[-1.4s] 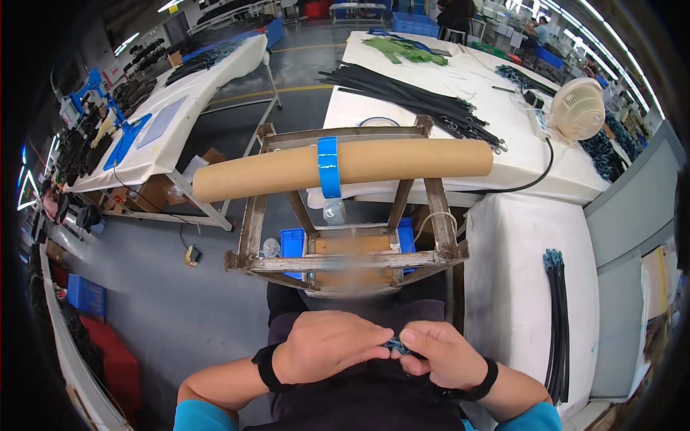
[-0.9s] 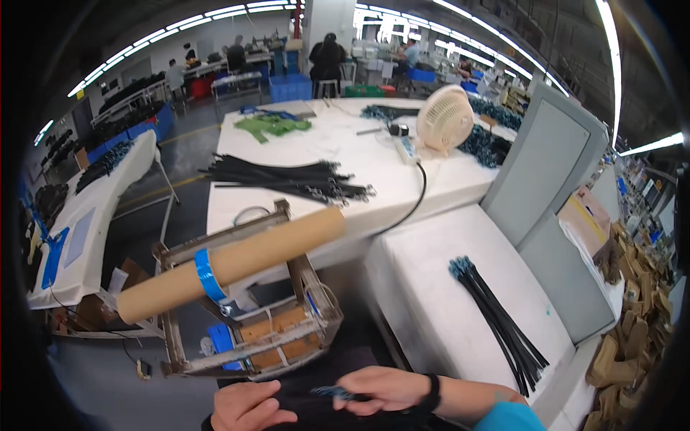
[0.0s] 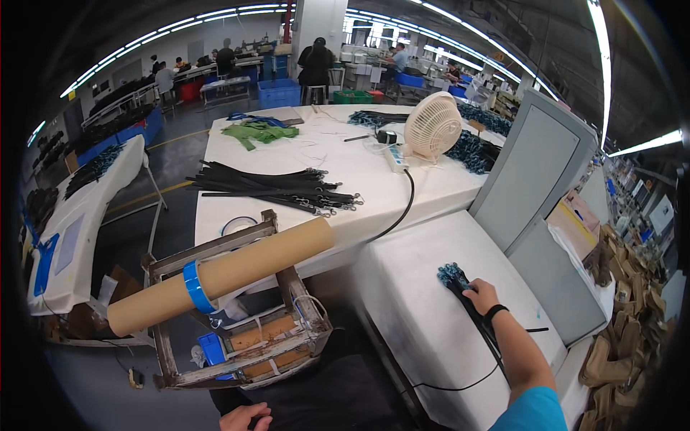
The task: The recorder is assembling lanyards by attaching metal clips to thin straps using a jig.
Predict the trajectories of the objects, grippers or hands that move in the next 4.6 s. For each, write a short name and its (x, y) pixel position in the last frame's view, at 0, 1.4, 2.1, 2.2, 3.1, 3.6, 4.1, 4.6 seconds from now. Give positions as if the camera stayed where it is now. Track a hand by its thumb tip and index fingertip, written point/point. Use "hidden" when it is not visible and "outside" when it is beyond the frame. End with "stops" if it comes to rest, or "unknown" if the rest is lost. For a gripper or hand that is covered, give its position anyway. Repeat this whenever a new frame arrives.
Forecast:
black strap with metal clip: hidden (299, 206) hidden hidden (297, 409) (293, 402) (276, 404) (279, 403)
roll of blue protective film: (197, 287) (197, 287) (197, 287) (197, 287) (197, 287) (197, 287) (175, 305) (182, 303)
left hand: (269, 418)/(265, 407) (280, 400)/(275, 392) (280, 406)/(275, 397) (281, 410)/(276, 401) (276, 408)/(272, 411) (255, 383)/(250, 371) (272, 424)/(265, 414) (272, 420)/(267, 413)
right hand: (467, 290)/(471, 285) (320, 220)/(329, 215) unknown

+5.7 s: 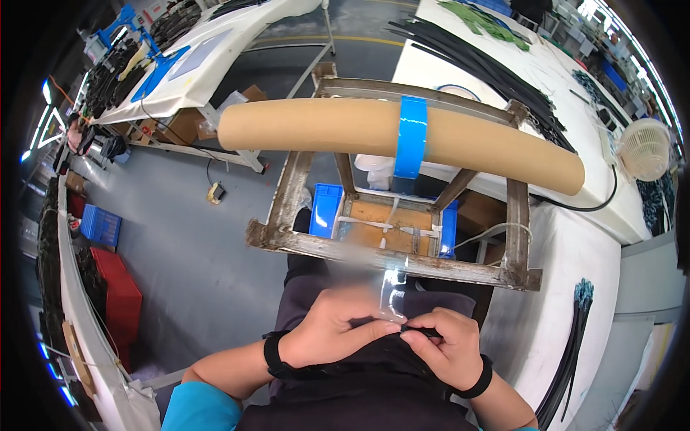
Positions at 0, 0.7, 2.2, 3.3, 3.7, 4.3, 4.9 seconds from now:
black strap with metal clip: (418, 331) (405, 342) (410, 345) (395, 339) (388, 345) (385, 341) (382, 336)
left hand: (394, 328)/(399, 316) (386, 335)/(391, 330) (390, 326)/(399, 321) (370, 323)/(373, 322) (360, 329)/(367, 325) (342, 327)/(350, 320) (356, 328)/(352, 324)
right hand: (403, 335)/(413, 325) (398, 352)/(408, 333) (400, 357)/(411, 334) (414, 301)/(395, 318) (399, 252)/(411, 249) (404, 250)/(420, 246) (400, 285)/(395, 288)

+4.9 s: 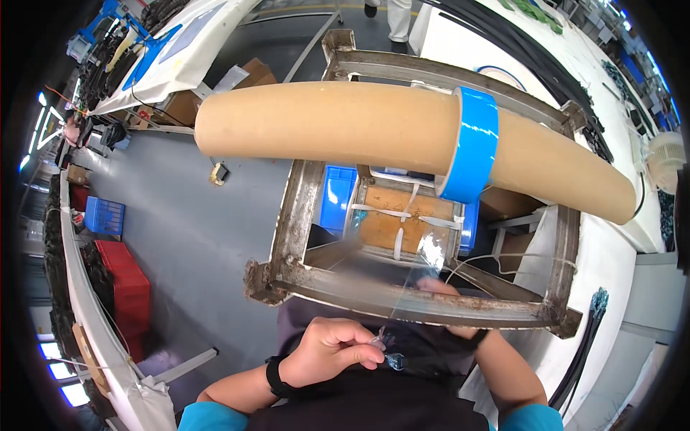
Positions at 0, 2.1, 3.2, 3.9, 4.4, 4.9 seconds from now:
black strap with metal clip: (405, 364) (447, 361) (444, 363) (591, 392) (583, 384) (577, 379)
left hand: (378, 356)/(373, 350) (437, 364)/(444, 352) (436, 359)/(452, 349) (399, 360)/(408, 334) (414, 362)/(423, 340) (407, 355)/(417, 335)
right hand: (424, 297)/(417, 297) (443, 374)/(457, 359) (445, 367)/(439, 358) unknown

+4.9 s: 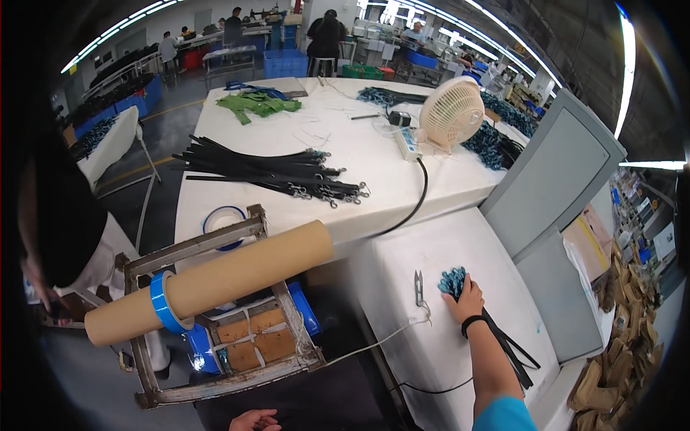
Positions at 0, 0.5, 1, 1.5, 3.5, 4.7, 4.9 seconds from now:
black strap with metal clip: hidden hidden (281, 182) (311, 161) (287, 424) outside outside
roll of blue protective film: (167, 302) (167, 302) (167, 302) (167, 302) (167, 302) (159, 324) (162, 322)
left hand: (279, 428)/(276, 413) (280, 419)/(277, 406) (272, 414)/(266, 402) (273, 418)/(268, 407) (236, 417)/(234, 404) outside/(244, 430) (260, 430)/(252, 428)
right hand: (446, 297)/(471, 276) (373, 245)/(374, 235) (309, 195)/(313, 192) (370, 158)/(369, 160) outside/(279, 421) outside/(260, 426) outside/(268, 430)

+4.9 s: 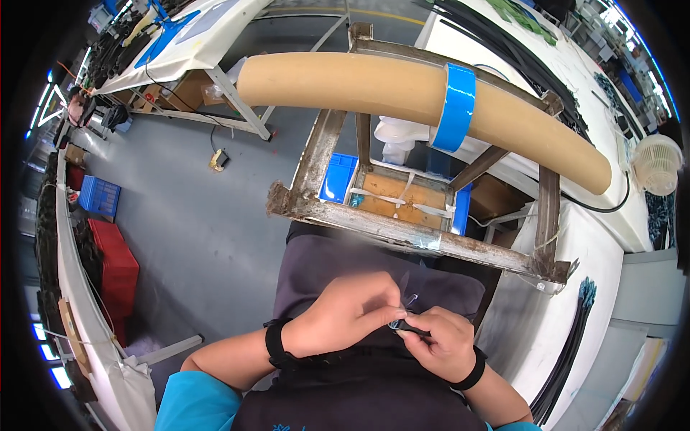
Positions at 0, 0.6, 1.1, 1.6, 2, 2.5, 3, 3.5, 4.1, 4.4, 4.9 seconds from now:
black strap with metal clip: (413, 328) (432, 327) (424, 330) (440, 326) (427, 331) (428, 331) (425, 332) (430, 333) (435, 333) (421, 336) (415, 338)
metal thread snips on a string: (571, 267) (571, 267) (571, 267) (571, 267) (571, 267) (571, 267) (571, 267) (571, 267) (579, 270) (573, 269) (430, 324)
roll of blue protective film: (455, 108) (458, 108) (462, 109) (459, 111) (466, 111) (464, 112) (459, 112) (473, 110) (457, 105) stops
left hand: (397, 314)/(392, 307) (408, 314)/(414, 309) (402, 318)/(405, 313) (413, 320)/(418, 312) (405, 318)/(408, 314) (408, 331)/(413, 316) (403, 332)/(415, 310) (404, 327)/(408, 315) (391, 331)/(401, 316) (385, 341)/(391, 326) (386, 335)/(386, 325)
right hand: (403, 330)/(411, 319) (417, 331)/(426, 321) (411, 336)/(422, 313) (427, 331)/(433, 323) (415, 337)/(428, 315) (423, 328)/(431, 326) (414, 341)/(426, 318) (426, 316)/(410, 333) (574, 265)/(580, 270) (567, 274)/(569, 273) (439, 326)/(428, 322)

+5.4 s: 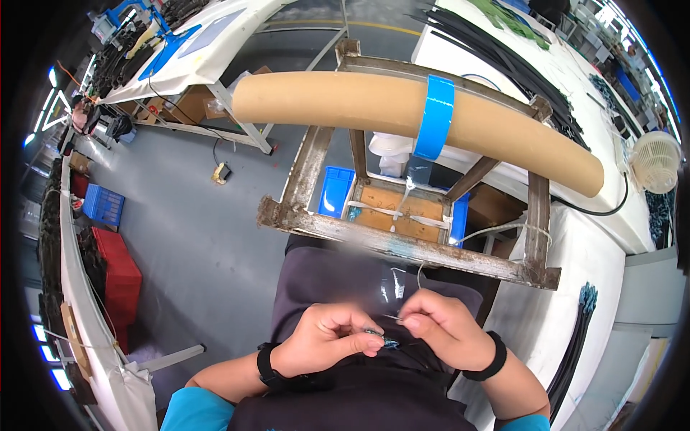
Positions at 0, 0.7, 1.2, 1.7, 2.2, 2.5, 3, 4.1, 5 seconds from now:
black strap with metal clip: (399, 346) (401, 336) (447, 338) (598, 410) (575, 383) (632, 375) (581, 381) (576, 359) hidden
metal thread snips on a string: (395, 318) (580, 269) (581, 277) (581, 277) (581, 277) (581, 277) (581, 277) (581, 277) hidden
left hand: (374, 341)/(378, 335) (387, 326)/(390, 324) (438, 326)/(442, 324) (400, 286)/(409, 281) (412, 293)/(419, 282) (414, 283)/(419, 275) unknown
right hand: (409, 323)/(409, 320) (573, 272)/(577, 273) (454, 347)/(466, 323) unknown

